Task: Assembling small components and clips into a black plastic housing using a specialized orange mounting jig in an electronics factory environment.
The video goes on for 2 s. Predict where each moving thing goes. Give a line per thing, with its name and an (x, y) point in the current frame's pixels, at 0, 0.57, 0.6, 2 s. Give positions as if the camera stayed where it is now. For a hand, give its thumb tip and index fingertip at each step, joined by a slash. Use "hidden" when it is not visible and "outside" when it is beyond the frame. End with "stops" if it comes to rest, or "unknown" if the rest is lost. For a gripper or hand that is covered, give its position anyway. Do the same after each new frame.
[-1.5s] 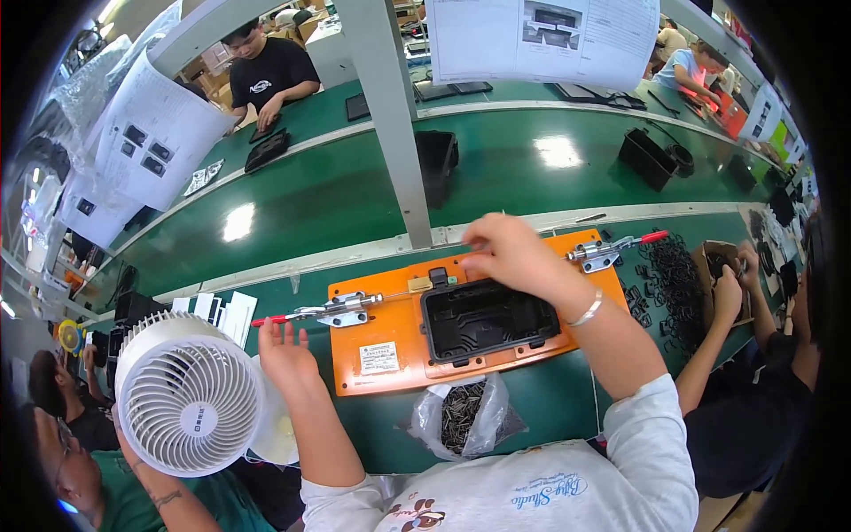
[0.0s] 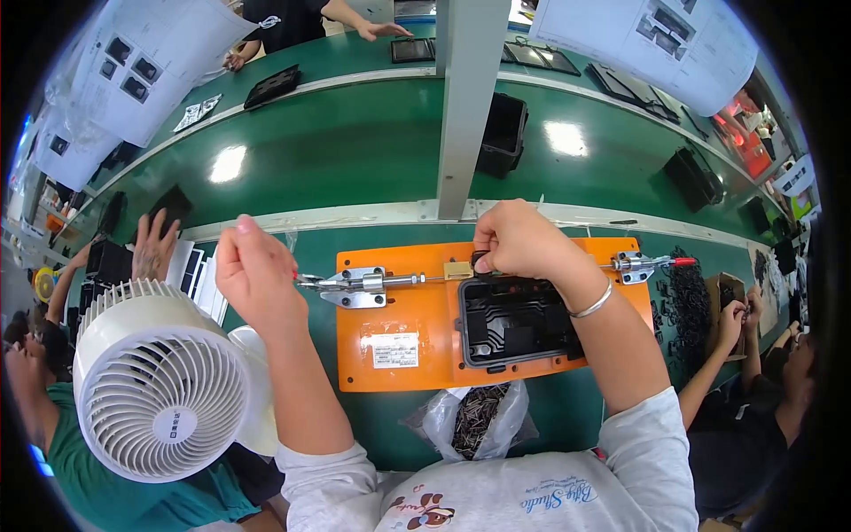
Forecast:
red-handled toggle clamp lever: (295, 277) (313, 250) (311, 249) (257, 279)
left hand: (261, 217)/(276, 256) (333, 218)/(334, 260) (332, 218)/(332, 260) (217, 250)/(226, 248)

